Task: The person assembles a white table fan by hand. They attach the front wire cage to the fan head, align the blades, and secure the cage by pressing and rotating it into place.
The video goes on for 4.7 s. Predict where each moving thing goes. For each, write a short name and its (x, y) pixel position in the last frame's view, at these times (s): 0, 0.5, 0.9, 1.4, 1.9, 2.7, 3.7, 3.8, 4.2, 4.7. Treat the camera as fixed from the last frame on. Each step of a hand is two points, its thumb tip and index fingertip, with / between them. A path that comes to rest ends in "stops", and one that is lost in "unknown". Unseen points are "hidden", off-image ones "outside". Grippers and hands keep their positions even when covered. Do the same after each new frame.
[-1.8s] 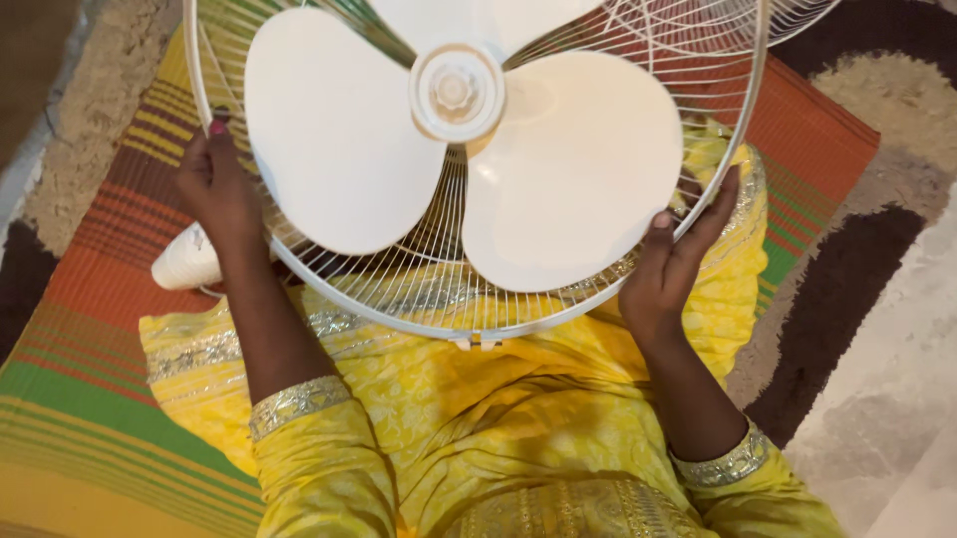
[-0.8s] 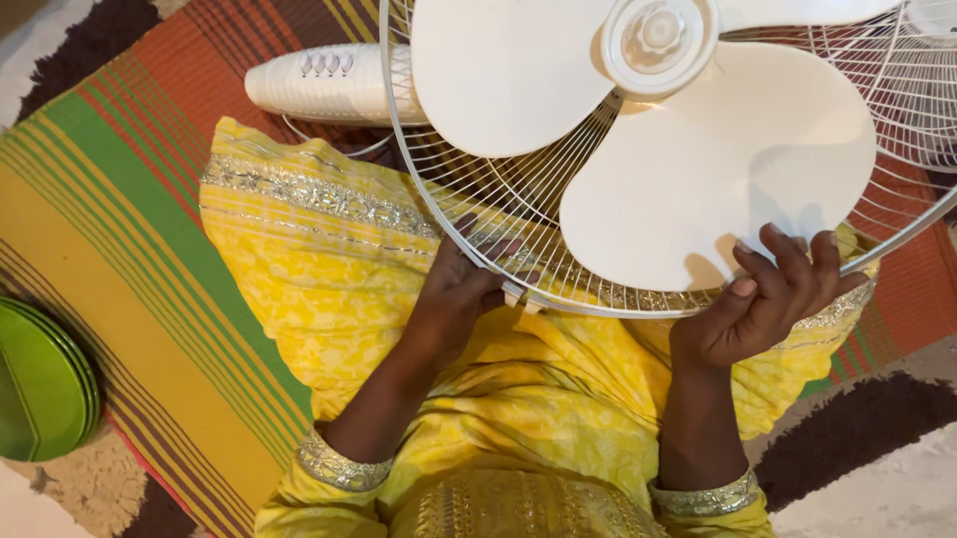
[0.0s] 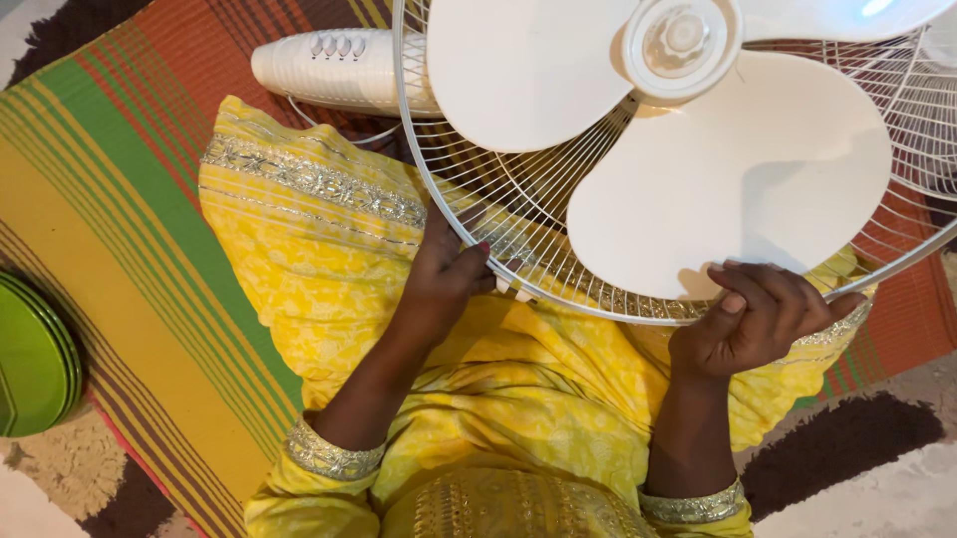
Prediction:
white table fan with blades and rear cage: (680, 45) (686, 33) (690, 37) (703, 34) (689, 45) (666, 48) (677, 92) (671, 97) (658, 102) (661, 128)
left hand: (484, 248)/(464, 187) (480, 237)/(435, 172) (469, 219)/(437, 165) (417, 99)/(395, 41) (414, 33)/outside outside outside outside outside outside
right hand: (742, 287)/(708, 272) (749, 289)/(710, 274) (752, 290)/(714, 276) (760, 283)/(728, 275) (708, 284)/(700, 270) (911, 100)/outside outside outside outside outside

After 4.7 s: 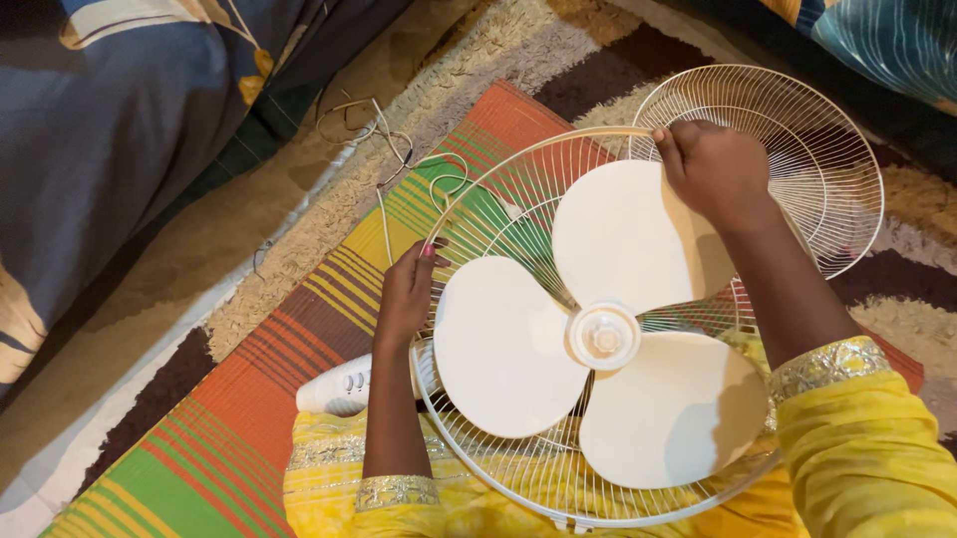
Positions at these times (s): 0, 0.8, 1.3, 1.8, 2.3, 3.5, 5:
white table fan with blades and rear cage: (604, 338) (609, 359) (607, 356) (611, 358) (610, 356) (592, 343) (548, 286)
left hand: (429, 250)/(444, 243) (440, 250)/(443, 262) (439, 247)/(437, 208) (448, 246)/(457, 218) (442, 243)/(458, 221) (424, 260)/(434, 241) (403, 298)/(415, 300)
right hand: (656, 130)/(676, 150) (604, 151)/(626, 157) (593, 149)/(620, 158) (588, 153)/(603, 153) (584, 152)/(600, 150) (784, 229)/(761, 212) (792, 273)/(790, 269)

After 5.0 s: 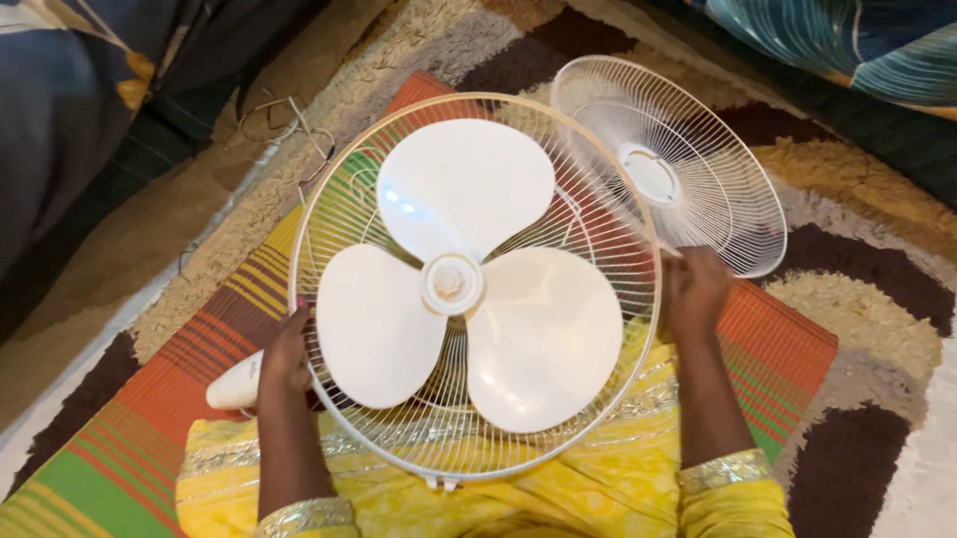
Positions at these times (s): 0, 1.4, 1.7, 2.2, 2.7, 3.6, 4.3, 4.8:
white table fan with blades and rear cage: (452, 284) (459, 325) (459, 325) (454, 326) (447, 323) (444, 322) (442, 317) (435, 315)
front wire cage with white center disc: (664, 169) (606, 282) (491, 320) (467, 330) (456, 328) (453, 328) (451, 324) (442, 321)
left hand: (305, 302)/(322, 303) (254, 309)/(276, 259) (250, 350)/(256, 289) (294, 342)/(273, 290) (296, 332)/(281, 287) (296, 329)/(281, 284) (297, 322)/(286, 283) (291, 325)/(277, 286)
right hand: (676, 262)/(673, 259) (803, 368)/(783, 351) (715, 356)/(687, 345) (650, 384)/(679, 352) (630, 397)/(668, 356) (601, 421)/(671, 359) (593, 424)/(658, 360) (591, 408)/(649, 346)

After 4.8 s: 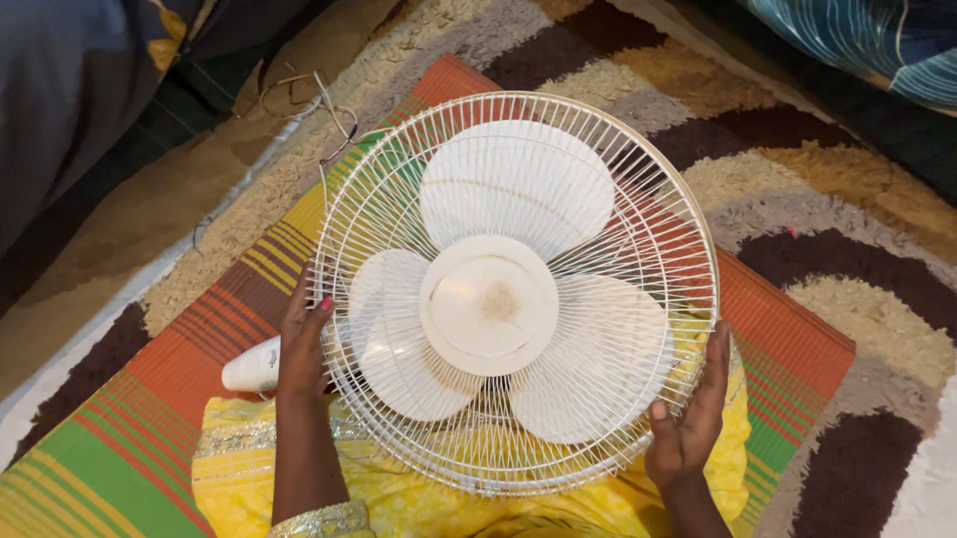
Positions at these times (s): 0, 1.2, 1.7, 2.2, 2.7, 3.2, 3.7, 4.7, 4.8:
white table fan with blades and rear cage: (492, 299) (515, 305) (538, 298) (544, 291) (556, 287) (567, 290) (575, 291) (577, 291) (568, 284)
front wire cage with white center disc: (490, 305) (487, 266) (496, 246) (499, 239) (512, 234) (525, 234) (529, 234) (533, 234) (524, 230)
left hand: (333, 303)/(315, 264) (618, 482)/(584, 390) (644, 429)/(637, 362) (643, 420)/(638, 354) (649, 406)/(647, 339) (664, 406)/(666, 340) (670, 407)/(666, 340) (671, 412)/(671, 350) (665, 417)/(667, 354)
right hand: (654, 397)/(716, 338) (646, 306)/(729, 273) (676, 345)/(697, 297) (707, 336)/(709, 294) (709, 363)/(707, 332) (707, 351)/(705, 312) (702, 358)/(708, 315) (698, 357)/(713, 322) (689, 363)/(713, 326)

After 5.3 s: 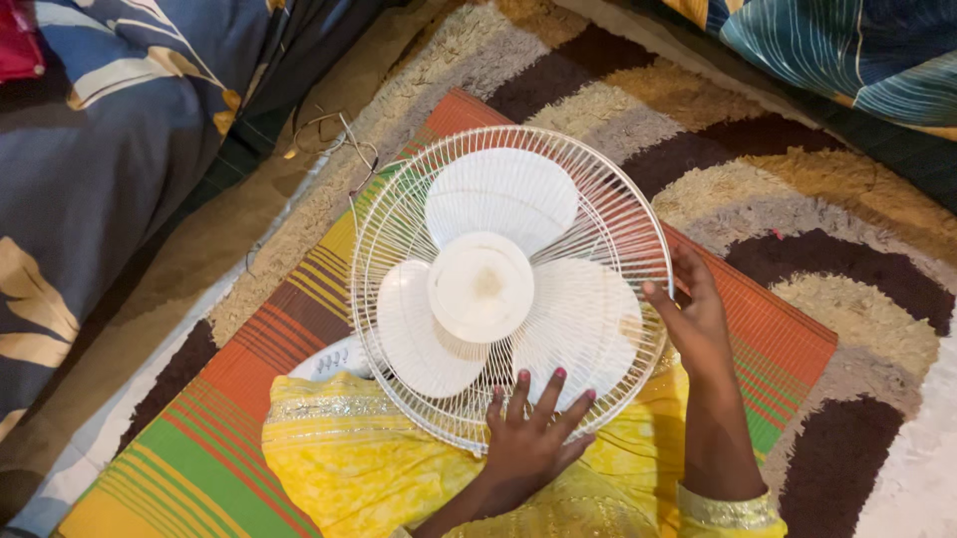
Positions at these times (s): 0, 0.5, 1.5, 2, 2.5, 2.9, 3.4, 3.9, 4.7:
left hand: (590, 434)/(591, 393) (582, 402)/(580, 345) (396, 325)/(366, 297) (356, 312)/(342, 283) (351, 316)/(342, 282) (350, 316)/(343, 283) (352, 317)/(342, 284) (352, 319)/(339, 287) (395, 292)/(342, 271)
right hand: (649, 286)/(676, 248) (629, 276)/(662, 238) (633, 275)/(651, 242) (631, 268)/(658, 252) (637, 265)/(666, 251) (635, 265)/(665, 249) (631, 263)/(664, 236) (616, 259)/(647, 219) (638, 243)/(644, 239)

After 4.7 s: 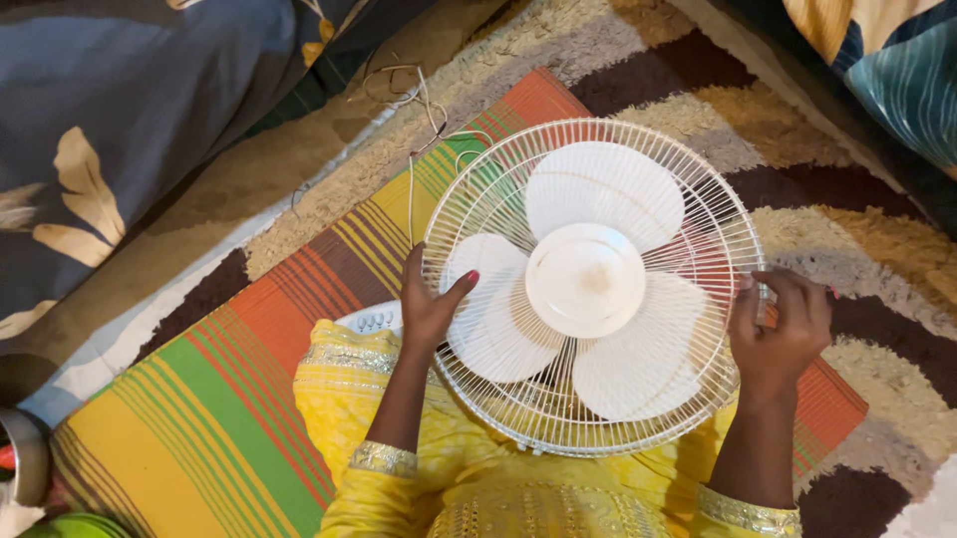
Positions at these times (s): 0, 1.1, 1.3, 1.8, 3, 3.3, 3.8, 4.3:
white table fan with blades and rear cage: (580, 288) (581, 292) (580, 293) (582, 287) (599, 280) (596, 277) (591, 267) (598, 271)
front wire cage with white center disc: (586, 279) (600, 268) (598, 269) (597, 263) (610, 253) (605, 244) (602, 238) (598, 238)
left hand: (474, 276)/(420, 243) (471, 278)/(430, 237) (464, 287)/(426, 244) (492, 384)/(463, 353) (504, 372)/(483, 343) (512, 377)/(475, 333) (540, 386)/(459, 335) (636, 434)/(644, 377)
right hand: (750, 280)/(759, 278) (535, 350)/(542, 265) (532, 349)/(542, 264) (530, 338)/(544, 254) (512, 398)/(518, 316) (566, 400)/(563, 323) (636, 337)/(657, 294) (704, 323)/(701, 309)

